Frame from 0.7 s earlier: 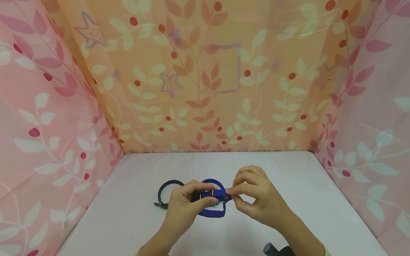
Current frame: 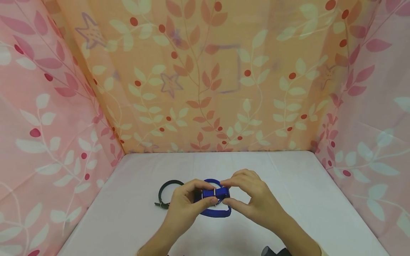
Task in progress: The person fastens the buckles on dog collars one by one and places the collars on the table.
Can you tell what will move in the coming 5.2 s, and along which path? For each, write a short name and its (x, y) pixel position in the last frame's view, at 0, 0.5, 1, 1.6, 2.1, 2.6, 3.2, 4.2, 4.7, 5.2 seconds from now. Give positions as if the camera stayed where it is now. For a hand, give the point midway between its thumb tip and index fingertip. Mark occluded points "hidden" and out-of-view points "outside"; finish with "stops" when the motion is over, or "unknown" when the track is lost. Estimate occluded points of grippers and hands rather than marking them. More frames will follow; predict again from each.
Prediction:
left hand: (215, 195) (207, 188) (198, 182) (214, 191) (214, 192) (219, 198) (221, 200) (215, 194) (214, 194) (216, 197)
right hand: (221, 195) (224, 192) (226, 192) (225, 188) (222, 192) (223, 192) (224, 192) (227, 192) (229, 193) (230, 199)

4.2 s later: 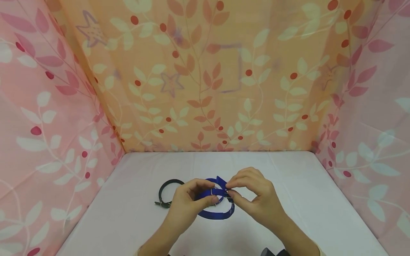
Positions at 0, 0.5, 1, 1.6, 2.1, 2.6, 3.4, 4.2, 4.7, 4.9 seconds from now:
blue dog collar with metal buckle: (216, 203) (213, 203) (213, 204) (213, 203) (213, 198) (212, 192) (221, 180) (222, 179) (227, 175) (233, 172)
left hand: (216, 193) (215, 193) (217, 196) (217, 197) (213, 191) (200, 180) (205, 175) (206, 176) (212, 175) (220, 173)
right hand: (228, 191) (230, 193) (231, 198) (226, 196) (227, 193) (228, 195) (239, 184) (239, 179) (243, 173) (248, 172)

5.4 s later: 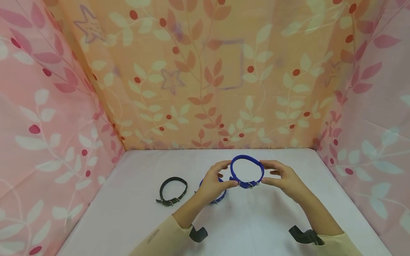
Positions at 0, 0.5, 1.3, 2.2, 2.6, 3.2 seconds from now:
blue dog collar with metal buckle: (247, 171) (253, 175) (258, 182) (259, 186) stops
left hand: (236, 172) (242, 176) (248, 183) (248, 188) stops
right hand: (260, 171) (265, 176) (270, 182) (270, 187) stops

